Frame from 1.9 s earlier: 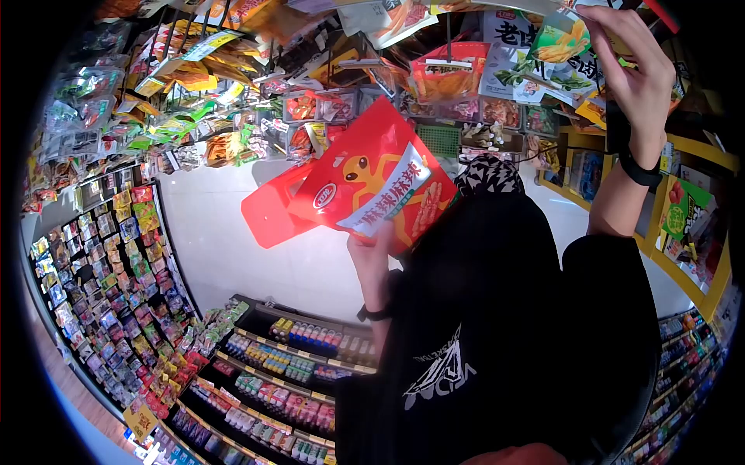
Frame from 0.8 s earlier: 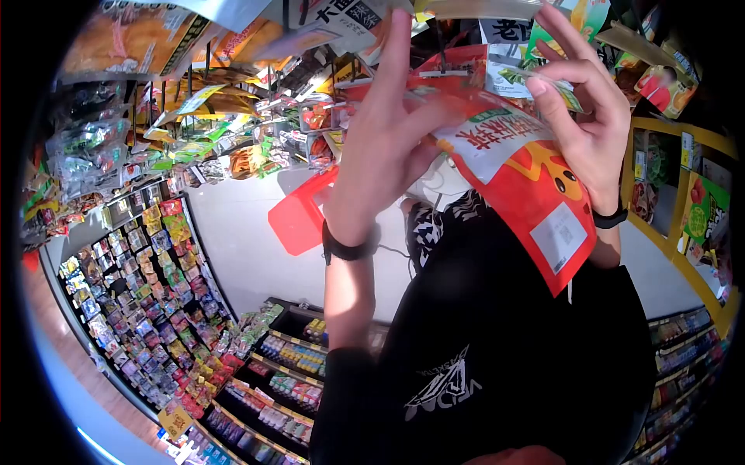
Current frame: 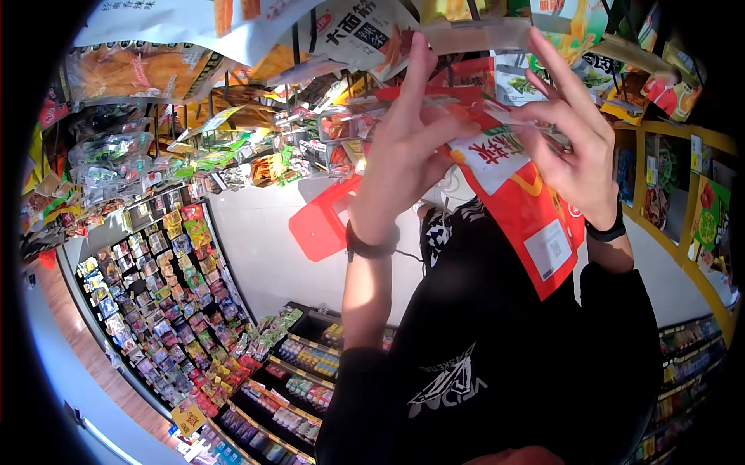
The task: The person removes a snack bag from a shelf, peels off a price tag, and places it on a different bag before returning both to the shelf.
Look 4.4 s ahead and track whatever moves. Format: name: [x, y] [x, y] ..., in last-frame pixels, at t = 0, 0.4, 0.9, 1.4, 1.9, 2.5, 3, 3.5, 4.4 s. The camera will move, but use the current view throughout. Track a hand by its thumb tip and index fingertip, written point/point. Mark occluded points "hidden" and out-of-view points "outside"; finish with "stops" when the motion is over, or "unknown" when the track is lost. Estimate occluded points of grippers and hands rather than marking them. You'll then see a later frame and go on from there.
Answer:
red spicy snack bag: [503, 174] [511, 176] [535, 169] [551, 163] [554, 157] [557, 152] [556, 149] [488, 188] [442, 354]
small price tag: [502, 113] [506, 114] [523, 111] [531, 105] [555, 72] [541, 36] [523, 26] [489, 28] [507, 33]
left hand: [441, 145]/[466, 124] [447, 142]/[475, 126] [471, 125]/[493, 124] [476, 119]/[497, 118] [481, 126]/[510, 113] [490, 124]/[511, 114] [485, 122]/[500, 116] [432, 194]/[435, 184] [394, 344]/[396, 321]
right hand: [534, 123]/[522, 109] [532, 120]/[522, 106] [545, 110]/[536, 98] [547, 106]/[542, 94] [579, 80]/[576, 66] [598, 52]/[589, 30] [586, 47]/[563, 8] [557, 46]/outside [537, 38]/[542, 19]

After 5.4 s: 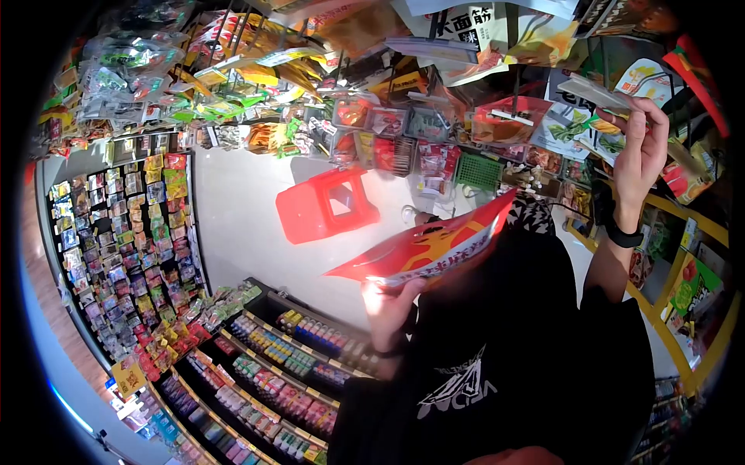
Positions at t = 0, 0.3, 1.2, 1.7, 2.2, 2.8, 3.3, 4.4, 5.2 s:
red spicy snack bag: [433, 250] [436, 247] [436, 257] [437, 263] [430, 270] [367, 296] [351, 303] [306, 325] [278, 284]
left hand: [420, 281]/[406, 258] [424, 276]/[414, 256] [423, 282]/[410, 262] [424, 291]/[411, 269] [417, 295]/[408, 282] [354, 321]/[349, 309] [341, 328]/[335, 312] [313, 342]/[312, 331] [302, 347]/[299, 313]
right hand: [637, 115]/[636, 95] [651, 132]/[652, 114] [638, 123]/[632, 94] [638, 144]/[641, 94] [567, 108]/[648, 108] [527, 77]/[646, 109] [533, 88]/[642, 109] [318, 335]/[314, 324] [286, 282]/[289, 269]

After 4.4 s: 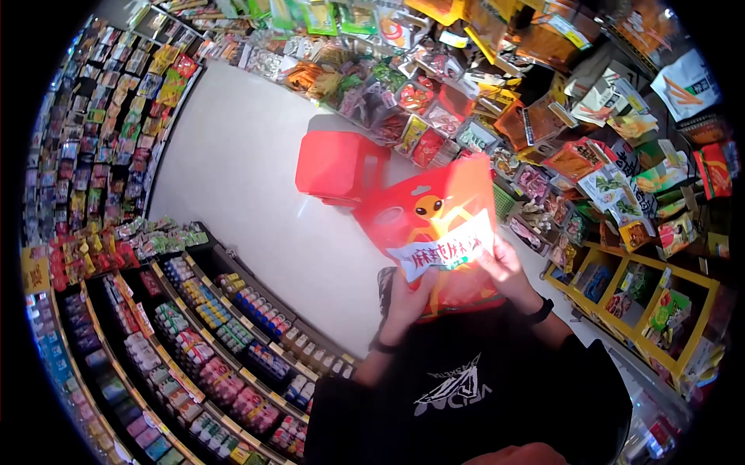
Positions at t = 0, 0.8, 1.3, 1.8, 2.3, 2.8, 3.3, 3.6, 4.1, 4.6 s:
red spicy snack bag: [440, 242] [419, 183] [412, 117] [343, 111] [256, 155] [278, 144] [301, 87] [351, 36] outside outside
left hand: [432, 270]/[429, 257] [433, 268]/[418, 228] [413, 174]/[387, 150] [328, 164]/[319, 141] [239, 185]/[241, 173] [260, 174]/[266, 166] [283, 115]/[285, 112] [320, 58]/[321, 47] [416, 2]/outside outside
right hand: [476, 251]/[466, 237] [449, 175]/[448, 165] [436, 143]/[447, 115] [359, 145]/[379, 115] [265, 183]/[277, 169] [281, 168]/[287, 154] [319, 108]/[327, 90] [368, 60]/[379, 51] [490, 14]/[526, 14] outside/[555, 4]

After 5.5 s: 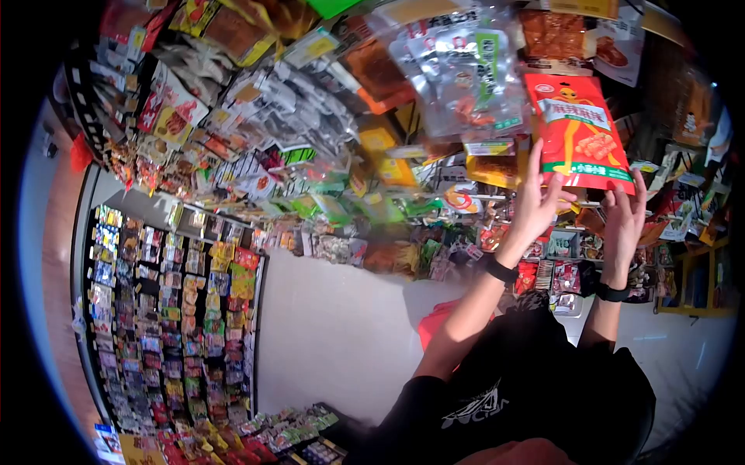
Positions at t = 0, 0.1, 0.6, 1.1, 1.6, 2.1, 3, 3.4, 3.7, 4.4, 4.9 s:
left hand: [561, 175]/[536, 140] [555, 184]/[526, 149] [466, 350]/[464, 343] [449, 412]/[445, 401] [463, 429]/[461, 419] [499, 418]/[493, 415] [613, 377]/[608, 371] [613, 355]/[606, 357] [666, 320]/[663, 319] unknown
right hand: [621, 188]/[630, 169] [621, 193]/[628, 174] [606, 254]/[623, 233] [518, 403]/[523, 399] [538, 447]/[536, 450] [607, 440]/[607, 441] [596, 436]/[595, 435] [625, 416]/[623, 416] [669, 380]/[666, 381] unknown

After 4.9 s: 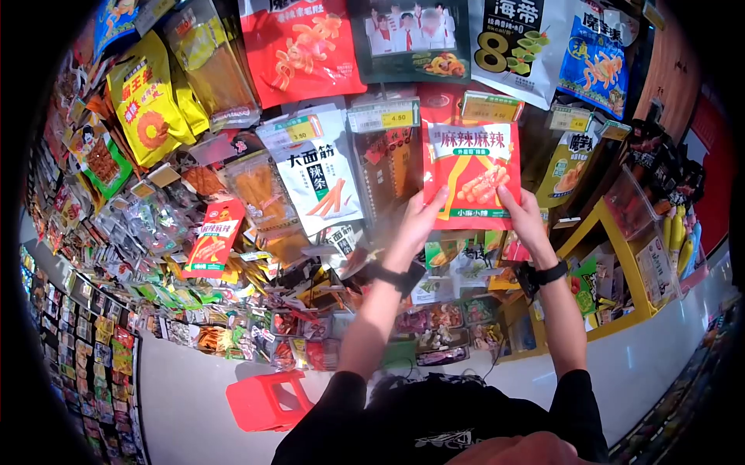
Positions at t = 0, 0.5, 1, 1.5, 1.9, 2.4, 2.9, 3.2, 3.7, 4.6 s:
red spicy snack bag: [470, 160] [505, 212] [453, 336] [543, 332] [520, 351] [477, 377] [384, 428] [319, 451] outside [280, 450]
left hand: [445, 189]/[450, 186] [470, 272]/[475, 262] [428, 368]/[432, 358] [510, 380]/[512, 364] [504, 397]/[500, 391] [469, 420]/[465, 415] [379, 464]/[377, 451] outside outside outside
right hand: [501, 188]/[492, 191] [536, 274]/[530, 270] [453, 395]/[462, 376] [547, 371]/[545, 360] [533, 385]/[528, 380] [504, 399]/[499, 396] [424, 444]/[422, 439] outside/[363, 464] outside [319, 464]/[318, 454]

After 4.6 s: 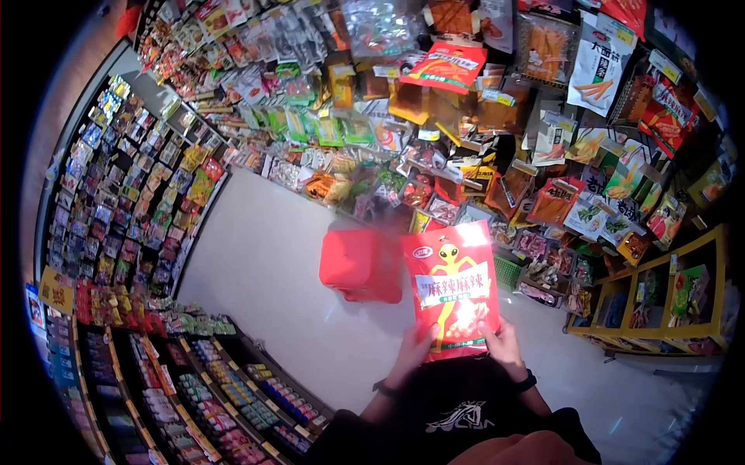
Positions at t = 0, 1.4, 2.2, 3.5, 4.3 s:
red spicy snack bag: [453, 291] [469, 122] [453, 71] [451, 64] [451, 64]
left hand: [436, 326]/[438, 323] [452, 157]/[438, 133] [413, 71]/[414, 71] [416, 95]/[405, 73] [380, 270]/[384, 268]
right hand: [480, 323]/[481, 312] [487, 155]/[503, 136] [446, 91]/[466, 77] [471, 110]/[484, 106] [451, 335]/[453, 333]

